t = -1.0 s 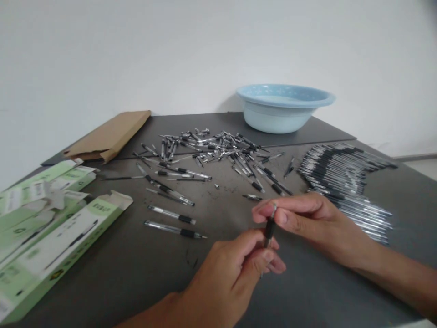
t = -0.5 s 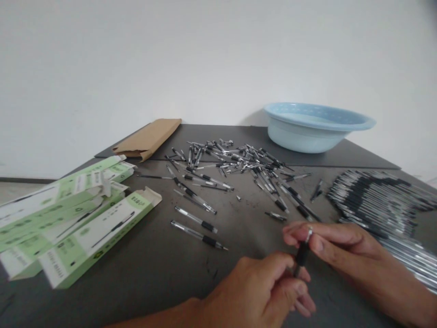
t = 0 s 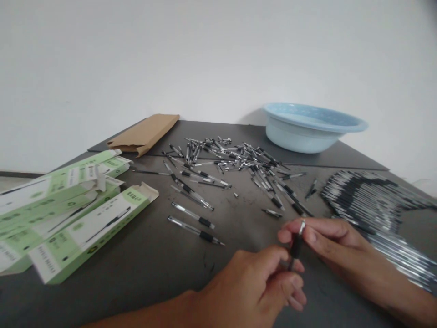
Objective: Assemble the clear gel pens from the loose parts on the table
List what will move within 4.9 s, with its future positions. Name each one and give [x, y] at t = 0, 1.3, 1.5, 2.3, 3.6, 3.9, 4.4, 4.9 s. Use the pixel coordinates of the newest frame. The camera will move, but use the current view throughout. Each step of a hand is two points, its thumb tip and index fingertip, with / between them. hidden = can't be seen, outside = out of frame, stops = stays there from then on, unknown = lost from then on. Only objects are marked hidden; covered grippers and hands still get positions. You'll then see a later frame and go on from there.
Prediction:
clear gel pen with black grip: [295, 251] [294, 247] [290, 242] [277, 230] [281, 237] [286, 237] [286, 240] [283, 241]
left hand: [298, 276]/[305, 280] [293, 265]/[299, 281] [292, 261]/[298, 279] [275, 250]/[279, 258] [278, 247]/[272, 263] [283, 250]/[273, 258] [286, 256]/[278, 263] [285, 254]/[276, 265]
right hand: [296, 231]/[279, 232] [311, 231]/[288, 209] [307, 213]/[275, 204] unknown

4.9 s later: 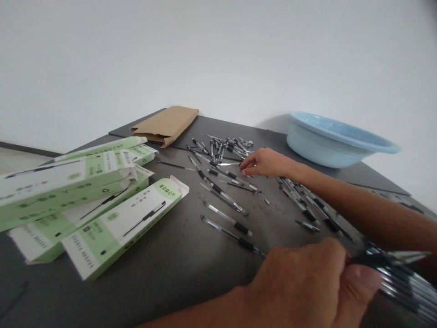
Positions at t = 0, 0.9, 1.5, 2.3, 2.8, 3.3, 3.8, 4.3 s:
clear gel pen with black grip: [362, 261] [345, 253] [347, 260] [346, 261] [375, 266] [367, 260] [365, 261] [317, 235]
clear pen cap with black clip: [244, 170] [397, 224] [433, 249] [428, 247] [415, 254] [404, 252] [405, 255] [322, 214]
left hand: [381, 279]/[346, 285] [341, 260]/[340, 288] [345, 270]/[341, 284] [350, 274]/[341, 283] [338, 274]/[341, 282] [334, 270]/[336, 274] [331, 272]/[333, 277] [322, 248]/[319, 273]
right hand: [245, 172]/[241, 170] [414, 233]/[386, 212] outside/[427, 232] outside/[433, 242] [431, 255]/[419, 252] [423, 257]/[415, 256] [422, 260]/[421, 264] [399, 277]/[384, 234]

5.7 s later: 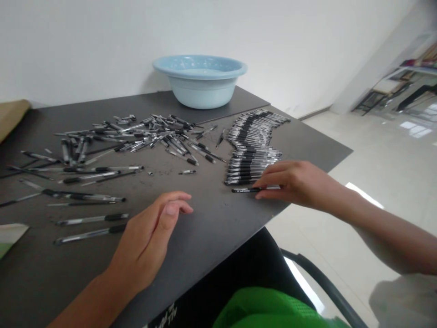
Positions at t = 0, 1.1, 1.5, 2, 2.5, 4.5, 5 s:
clear gel pen with black grip: [255, 190] [250, 186] [248, 186] [246, 190] stops
left hand: [174, 201]/[188, 204] [180, 206]/[193, 205] [185, 208]/[194, 206] [189, 215]/[199, 209] [200, 229]/[197, 241] unknown

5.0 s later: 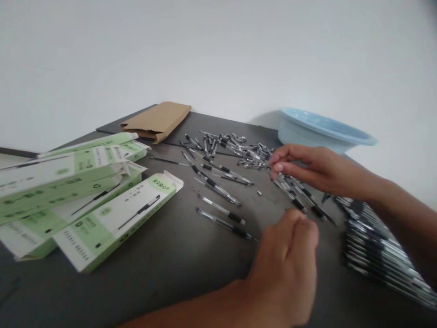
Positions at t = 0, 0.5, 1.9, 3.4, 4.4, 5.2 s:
clear pen barrel with black grip: [280, 178] [342, 238] [339, 227] [331, 248] [331, 246] [335, 248]
black ink refill: hidden hidden [260, 164] outside outside hidden
left hand: [305, 223]/[315, 250] [337, 231]/[333, 248] [334, 248]/[333, 259] [327, 258]/[337, 264] [329, 258]/[333, 266] [334, 262]/[337, 270]
right hand: [277, 169]/[269, 168] [353, 240]/[340, 244] [260, 165]/[259, 163] outside outside outside/[412, 182]

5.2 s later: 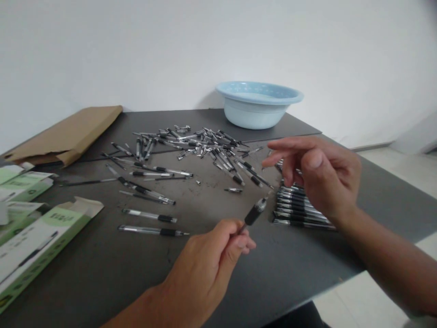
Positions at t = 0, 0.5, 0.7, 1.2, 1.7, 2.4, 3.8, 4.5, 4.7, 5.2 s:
clear pen barrel with black grip: [247, 222] [265, 234] [266, 230] [255, 224] [259, 223] [248, 220] [245, 224] [249, 223] [249, 222] [245, 222]
silver pen tip cone: hidden hidden hidden hidden [180, 160] [227, 177] [286, 187] [279, 199] [277, 197] [261, 191]
left hand: [241, 238]/[249, 242] [255, 254]/[258, 248] [253, 253]/[258, 242] [247, 249]/[250, 242] [249, 249]/[254, 239] [240, 244]/[249, 238] [239, 234]/[246, 233] [240, 236]/[247, 237] [240, 234]/[247, 241] [240, 236]/[249, 252]

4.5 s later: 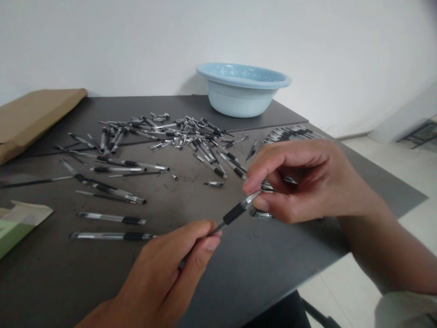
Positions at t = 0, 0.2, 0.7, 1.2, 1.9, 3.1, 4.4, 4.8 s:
clear pen barrel with black grip: [220, 227] [219, 226] [213, 226] [214, 229] [213, 227] [221, 222] [224, 219] [221, 227]
silver pen tip cone: [252, 198] [249, 197] [234, 188] [229, 191] [230, 182] [237, 182] [244, 180] [242, 185]
clear pen cap with black clip: hidden hidden hidden hidden hidden hidden [145, 140] [230, 164]
left hand: [212, 240]/[221, 239] [212, 238]/[221, 243] [213, 239]/[223, 255] [218, 243]/[226, 261] [216, 238]/[224, 254] [215, 240]/[223, 256] [214, 248]/[230, 248] [216, 246]/[221, 265]
right hand: [253, 205]/[241, 191] [246, 208]/[230, 188] [235, 197]/[203, 188] [224, 198]/[200, 200] [214, 197]/[202, 197] [207, 154]/[194, 143] [135, 142]/[152, 139] [225, 159]/[227, 163]

